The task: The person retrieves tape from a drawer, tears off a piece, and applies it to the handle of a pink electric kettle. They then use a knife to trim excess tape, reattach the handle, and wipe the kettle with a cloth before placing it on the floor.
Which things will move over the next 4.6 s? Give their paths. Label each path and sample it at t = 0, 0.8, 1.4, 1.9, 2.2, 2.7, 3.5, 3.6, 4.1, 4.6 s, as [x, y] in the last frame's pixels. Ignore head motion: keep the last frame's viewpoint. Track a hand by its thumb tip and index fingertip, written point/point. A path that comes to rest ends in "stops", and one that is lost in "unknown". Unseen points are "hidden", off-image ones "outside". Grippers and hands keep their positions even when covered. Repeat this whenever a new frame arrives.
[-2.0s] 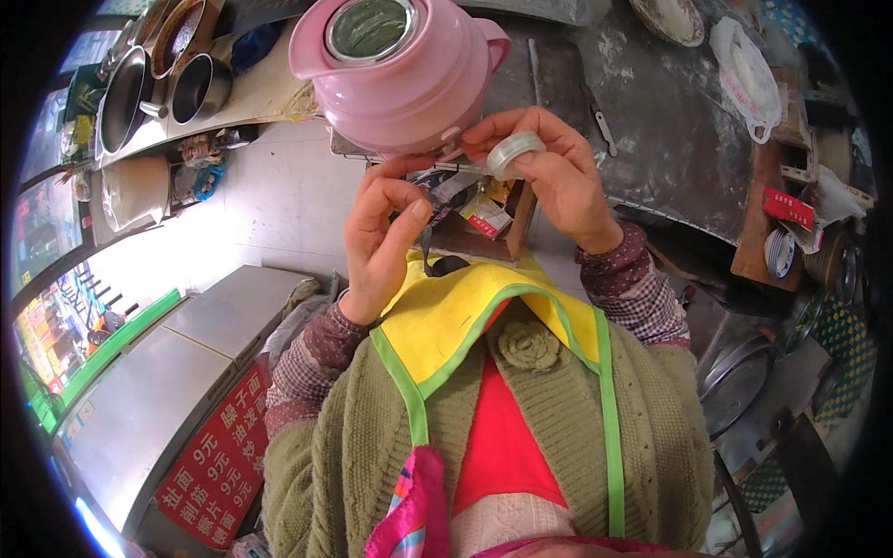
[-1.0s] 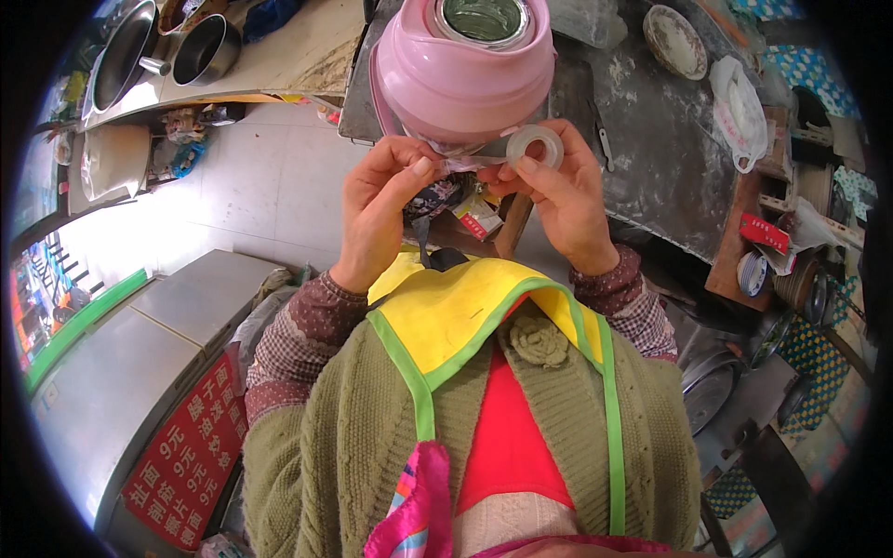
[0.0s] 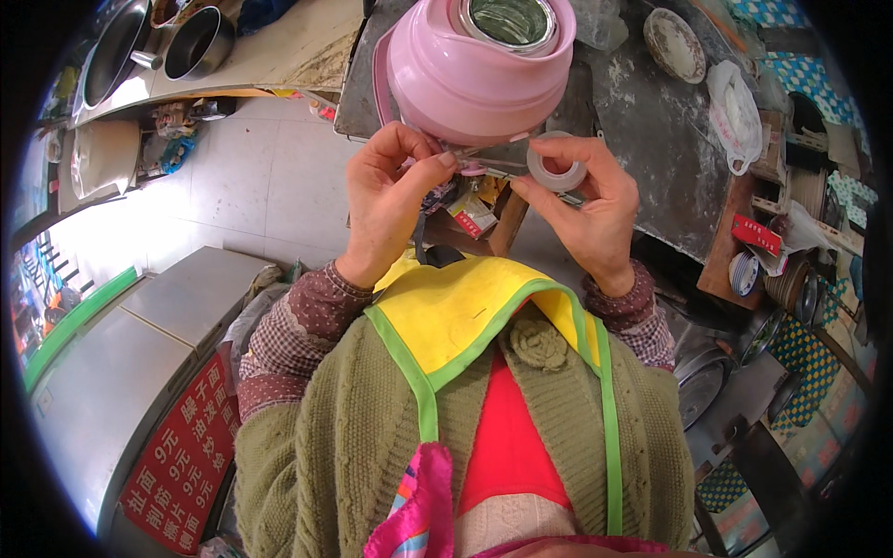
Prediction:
roll of clear tape: [557, 162] [563, 177] [546, 214] [370, 183] [364, 154] [378, 128] [387, 125] [407, 115] [449, 135] [493, 159]
small pink handle pin: [470, 167] [471, 168] [471, 167] [460, 181] [450, 171] [452, 167] [443, 165] [442, 164] [440, 150] [457, 148]
left hand: [447, 157]/[429, 161] [448, 181]/[457, 165] [445, 177]/[453, 162] [444, 191]/[446, 177] [439, 181]/[435, 170] [440, 173]/[423, 161] [439, 167]/[425, 155] [441, 170]/[428, 157] [437, 154]/[426, 142] [446, 151]/[440, 140]
right hand: [521, 183]/[536, 146] [530, 198]/[545, 160] [547, 232]/[527, 191] [374, 181]/[355, 162] [361, 152]/[345, 127] [386, 132]/[374, 105] [431, 180]/[392, 145] [442, 167]/[408, 131] [475, 151]/[446, 130] [532, 198]/[503, 179]

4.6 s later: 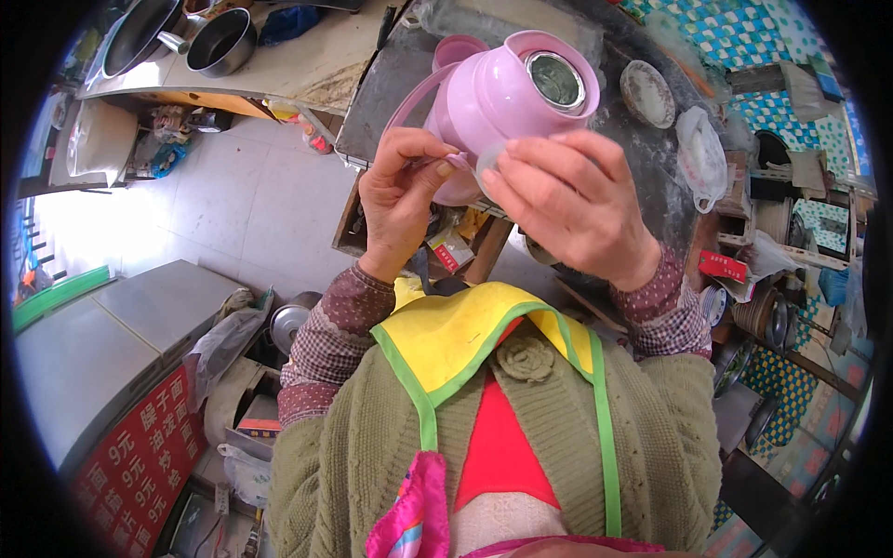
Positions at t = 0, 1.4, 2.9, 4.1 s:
roll of clear tape: [494, 165] [497, 229] hidden hidden
small folding knife: hidden [605, 182] [579, 242] [580, 243]
small pink handle pin: [458, 162] [449, 214] [450, 209] [463, 210]
left hand: [447, 166]/[445, 153] [440, 213]/[439, 201] [447, 204]/[441, 194] [457, 208]/[458, 195]
right hand: [523, 201]/[502, 180] [498, 245]/[502, 221] [535, 276]/[526, 259] [536, 275]/[529, 250]

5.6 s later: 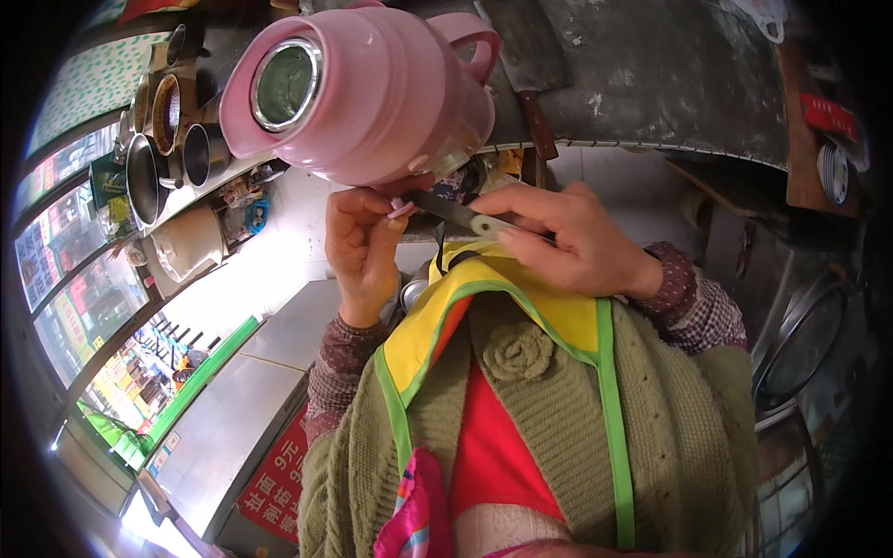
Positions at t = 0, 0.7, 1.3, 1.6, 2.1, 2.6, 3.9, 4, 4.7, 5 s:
roll of clear tape: hidden [449, 169] [482, 181] [481, 182] [484, 203] [479, 202] [508, 205] [511, 208] [489, 189] hidden
small folding knife: [472, 220] [645, 82] stops
small pink handle pin: [400, 209] [404, 205] [409, 201] [410, 200] [418, 202] [418, 201] [418, 198] [418, 198] [425, 195] [434, 194]
left hand: [394, 208]/[381, 203] [395, 205]/[384, 200] [401, 201]/[389, 197] [402, 202]/[391, 197] [409, 201]/[399, 195] [409, 202]/[399, 197] [413, 201]/[401, 195] [411, 199]/[399, 195] [412, 202]/[400, 191] [421, 204]/[412, 195]
right hand: [516, 235]/[493, 205] [476, 176]/[465, 152] [491, 177]/[472, 153] [487, 177]/[467, 152] [486, 196]/[474, 161] [485, 195]/[474, 164] [508, 195]/[494, 152] [513, 195]/[501, 151] [483, 201]/[474, 178] [441, 201]/[434, 181]

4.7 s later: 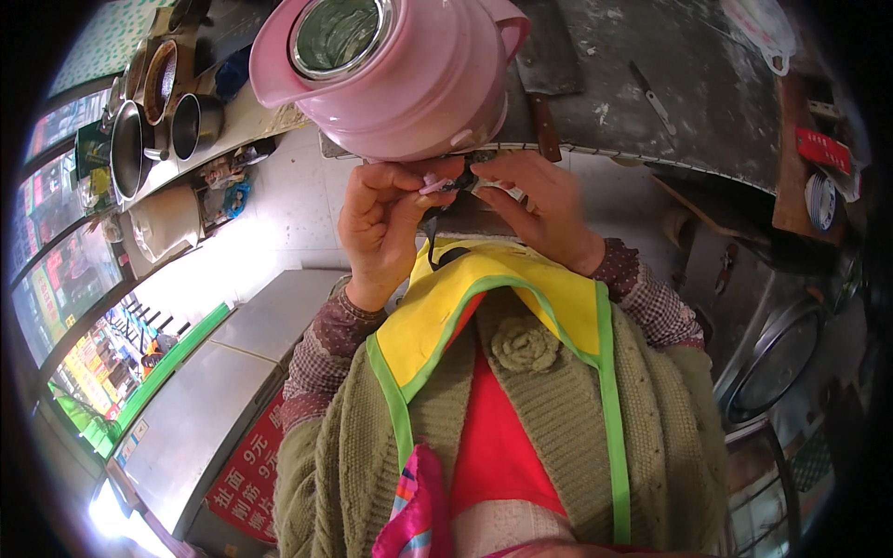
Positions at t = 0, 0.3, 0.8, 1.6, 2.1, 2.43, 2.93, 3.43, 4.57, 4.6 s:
pink thermos kettle: [391, 73] [391, 73] [391, 73] [374, 88] [363, 79] [360, 75] [363, 67] [378, 45] [365, 33] [364, 31]
small pink handle pin: [434, 184] [446, 182] [458, 154] [428, 158] [398, 160] [396, 161] [401, 158] [437, 127] [459, 45] [459, 42]
left hand: [418, 190]/[409, 177] [427, 193]/[421, 182] [442, 173]/[429, 165] [408, 176]/[401, 176] [388, 170]/[300, 135] [406, 169]/[261, 94] [402, 163]/[275, 89] [375, 159]/[256, 41] [406, 57]/outside [405, 56]/outside
right hand: [487, 196]/[482, 172] [453, 190]/[450, 168] [475, 153]/[510, 62] [443, 153]/[461, 15] [422, 156]/[443, 4] [425, 165]/[441, 6] [418, 169]/[449, 0] [443, 135]/outside [512, 77]/[509, 62] [525, 82]/[523, 65]

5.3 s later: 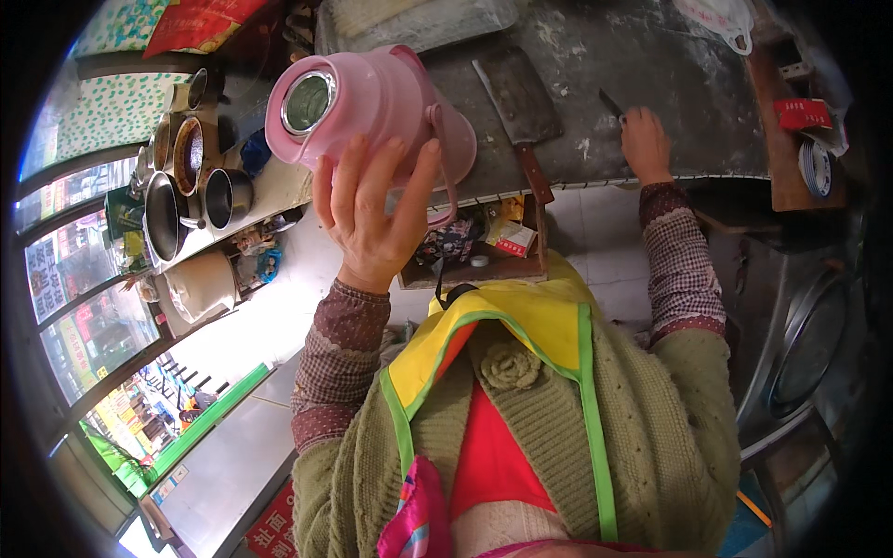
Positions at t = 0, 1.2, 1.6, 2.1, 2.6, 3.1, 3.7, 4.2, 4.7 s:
pink thermos kettle: [370, 119] [374, 119] [372, 116] [372, 117] [372, 122] [372, 122] [372, 122] [388, 124] [358, 126]
small folding knife: [618, 112] [468, 151] [441, 151] [436, 158] [537, 200] [668, 255] [639, 190] [584, 102] [584, 102]
small pink handle pin: [433, 113] [433, 113] [433, 113] [433, 113] [433, 113] [433, 113] [433, 113] [439, 110] [418, 101]
left hand: [416, 169]/[428, 155] [402, 161]/[414, 155] [404, 162]/[412, 158] [404, 160]/[408, 162] [506, 239]/[517, 228] [569, 252]/[585, 244] [220, 181]/[238, 96] [252, 148]/[337, 75] [366, 218]/[268, 48]
right hand: [623, 125]/[630, 118] [473, 172]/[475, 164] [451, 177]/[459, 174] [444, 183]/[461, 190] [529, 216]/[521, 207] [659, 248]/[661, 227] [579, 3]/outside [482, 39]/[472, 32] [533, 186]/[540, 172]

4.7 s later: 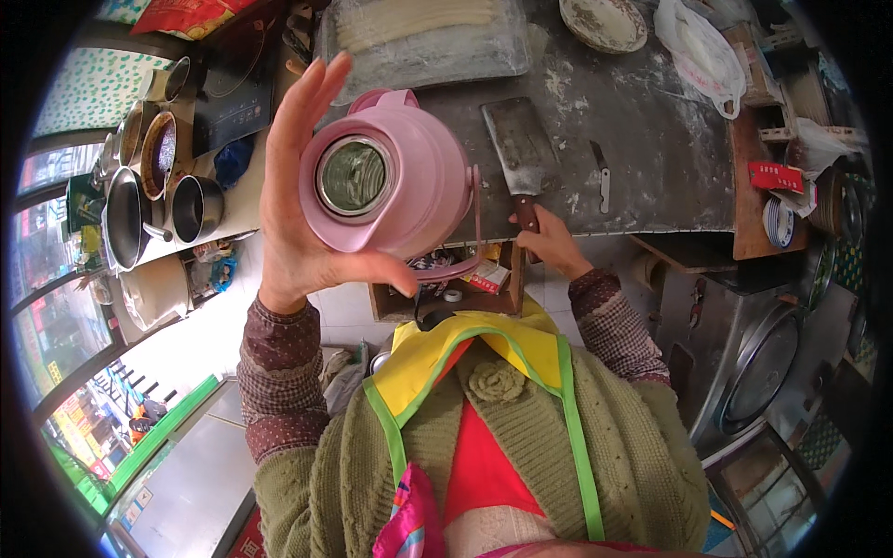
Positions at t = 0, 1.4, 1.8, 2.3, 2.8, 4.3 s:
cleaver with wooden handle: [519, 153] [555, 142] [547, 143] [542, 147] [547, 145] [528, 137]
small pink handle pin: [474, 176] [482, 147] [481, 147] [481, 148] [483, 149] [470, 169]
left hand: [415, 299]/[309, 69] [436, 182]/[387, 102] [439, 182]/[387, 100] [432, 183]/[382, 103] [431, 183]/[377, 103] [424, 216]/[367, 118]
right hand: [520, 233]/[527, 219] [539, 284]/[531, 273] [535, 284]/[528, 274] [537, 282]/[530, 276] [534, 280]/[527, 274] [488, 188]/[476, 167]

